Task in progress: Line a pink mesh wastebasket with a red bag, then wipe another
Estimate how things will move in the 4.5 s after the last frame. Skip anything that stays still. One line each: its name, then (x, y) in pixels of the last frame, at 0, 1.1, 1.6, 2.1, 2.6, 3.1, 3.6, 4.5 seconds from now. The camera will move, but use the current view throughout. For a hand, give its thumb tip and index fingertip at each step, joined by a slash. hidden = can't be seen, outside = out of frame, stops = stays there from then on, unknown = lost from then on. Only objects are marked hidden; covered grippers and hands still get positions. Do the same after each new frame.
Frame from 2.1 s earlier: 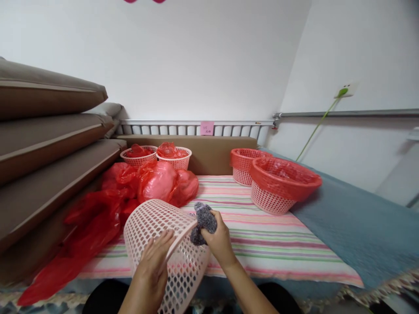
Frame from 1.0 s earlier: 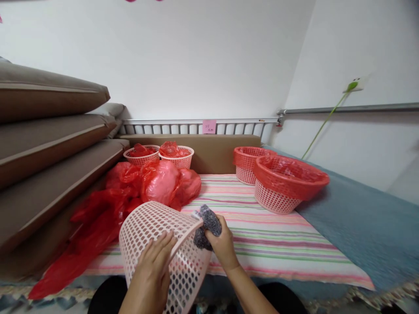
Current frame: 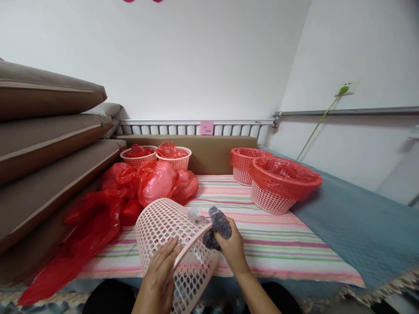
gray cleaning cloth: (218, 227) (215, 225) (213, 227) (213, 228) (213, 230) (215, 231) (217, 235) (229, 252)
left hand: (165, 273)/(182, 247) (170, 267)/(184, 243) (173, 254)/(187, 230) (175, 255)/(182, 243) (174, 259)/(183, 251) (172, 260)/(179, 236) (173, 267)/(185, 252) (175, 295)/(189, 272)
right hand: (217, 232)/(220, 219) (215, 229)/(218, 215) (213, 233)/(215, 218) (213, 235)/(216, 219) (213, 236)/(215, 220) (214, 237)/(218, 221) (216, 241)/(219, 226) (225, 259)/(230, 243)

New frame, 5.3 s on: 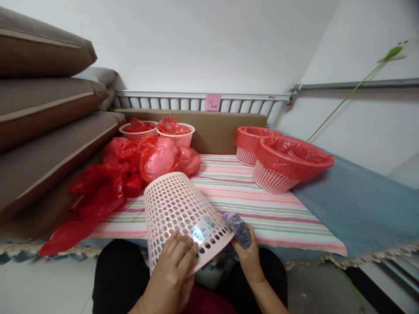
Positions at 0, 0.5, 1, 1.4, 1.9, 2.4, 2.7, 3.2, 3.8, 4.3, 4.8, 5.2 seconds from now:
pink mesh wastebasket: (182, 219) (184, 220) (184, 219) (184, 219) (179, 216) (176, 216) (175, 215) (171, 217) (181, 220) (172, 219) (176, 220) (171, 219)
gray cleaning cloth: (238, 230) (240, 234) (240, 234) (239, 234) (219, 244) (228, 222) (229, 222) (214, 221) (226, 207) (197, 226) (224, 212) (198, 222)
left hand: (189, 261)/(205, 248) (192, 264)/(208, 249) (191, 262)/(206, 248) (189, 262)/(205, 248) (184, 258)/(201, 244) (179, 252)/(192, 234) (178, 252)/(191, 236) (174, 247)/(186, 232) (172, 244)/(181, 222) (174, 243)/(192, 218) (175, 251)/(196, 222) (173, 245)/(193, 219)
right hand: (233, 236)/(238, 224) (234, 239)/(239, 227) (234, 238)/(239, 227) (233, 238)/(239, 227) (221, 254)/(224, 232) (225, 225)/(229, 215) (223, 224)/(229, 215) (211, 229)/(217, 212) (221, 213)/(228, 199) (198, 238)/(201, 215) (221, 208)/(227, 203) (202, 233)/(204, 211)

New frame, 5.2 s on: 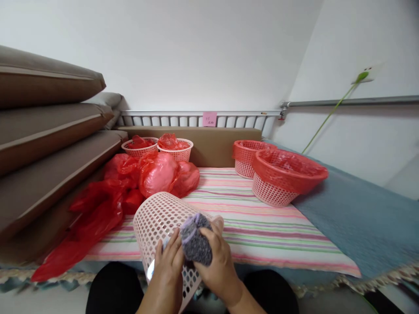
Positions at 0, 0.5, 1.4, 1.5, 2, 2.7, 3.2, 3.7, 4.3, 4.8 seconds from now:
pink mesh wastebasket: (170, 235) (174, 238) (172, 238) (173, 237) (170, 239) (174, 237) (162, 241) (166, 241) (160, 241) (159, 243)
gray cleaning cloth: (196, 239) (222, 225) (221, 223) (222, 222) (201, 234) (222, 226) (194, 236) (216, 228) (187, 239) (209, 226)
left hand: (171, 265)/(191, 235) (171, 270)/(192, 241) (172, 271)/(192, 242) (171, 270)/(191, 242) (174, 255)/(190, 230) (169, 266)/(190, 237) (171, 258)/(187, 235) (171, 269)/(192, 238) (167, 259)/(185, 234) (162, 271)/(187, 242)
right hand: (201, 251)/(202, 227) (219, 224)/(224, 217) (217, 221)/(223, 213) (218, 220)/(223, 213) (199, 247)/(203, 224) (219, 223)/(224, 220) (196, 249)/(196, 227) (213, 226)/(218, 220) (192, 250)/(193, 226) (207, 230)/(211, 218)

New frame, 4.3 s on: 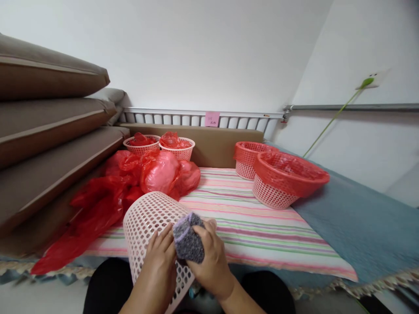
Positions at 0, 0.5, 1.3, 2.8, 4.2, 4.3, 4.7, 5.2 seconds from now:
pink mesh wastebasket: (161, 240) (160, 241) (153, 244) (176, 236) (156, 240) (154, 241) (154, 242) (174, 232)
gray cleaning cloth: (189, 238) (210, 226) (205, 235) (218, 220) (186, 232) (182, 235) (206, 227) (216, 221)
left hand: (168, 258)/(186, 233) (163, 270)/(188, 241) (160, 266)/(184, 238) (161, 265)/(179, 242) (162, 254)/(180, 231) (161, 256)/(179, 233) (157, 270)/(182, 242) (165, 257)/(181, 234)
right hand: (193, 250)/(195, 225) (208, 230)/(212, 218) (204, 231)/(207, 224) (216, 220)/(220, 212) (192, 244)/(190, 220) (186, 251)/(184, 227) (203, 229)/(207, 220) (213, 224)/(219, 210)

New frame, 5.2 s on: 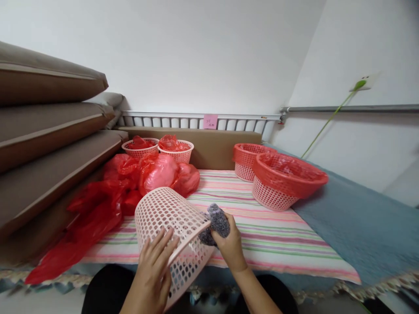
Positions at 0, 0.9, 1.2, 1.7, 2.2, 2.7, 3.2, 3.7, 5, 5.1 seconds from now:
pink mesh wastebasket: (174, 235) (163, 244) (157, 247) (152, 249) (170, 240) (163, 243) (161, 240) (165, 239) stops
gray cleaning cloth: (216, 223) (210, 232) (198, 234) (203, 234) (214, 227) (208, 225) (182, 235) (209, 229) (207, 241) (209, 226)
left hand: (165, 261)/(180, 238) (158, 271)/(182, 245) (165, 256)/(184, 236) (158, 271)/(181, 245) (160, 263)/(169, 237) (166, 250)/(175, 233) (165, 251)/(172, 235) stops
right hand: (214, 226)/(219, 212) (208, 231)/(213, 225) (198, 241)/(201, 222) (200, 235)/(205, 227) (212, 225)/(217, 217) (207, 228)/(211, 215) (181, 250)/(185, 226) (208, 228)/(212, 223) (206, 231)/(209, 228) (206, 226)/(210, 220)

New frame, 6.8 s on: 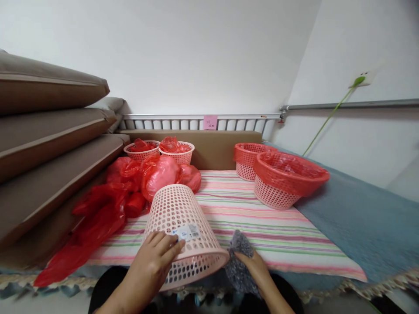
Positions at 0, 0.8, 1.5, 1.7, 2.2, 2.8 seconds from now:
gray cleaning cloth: (240, 263) (215, 273) (229, 222) (223, 225) (185, 239) (222, 219)
left hand: (172, 249)/(186, 243) (178, 225)/(176, 218) (190, 242)/(188, 231) (195, 251)/(192, 241) unknown
right hand: (236, 251)/(235, 244) (213, 276)/(213, 254) (227, 216)/(234, 206) (220, 215)/(224, 209) (191, 248)/(184, 223) (223, 214)/(220, 200)

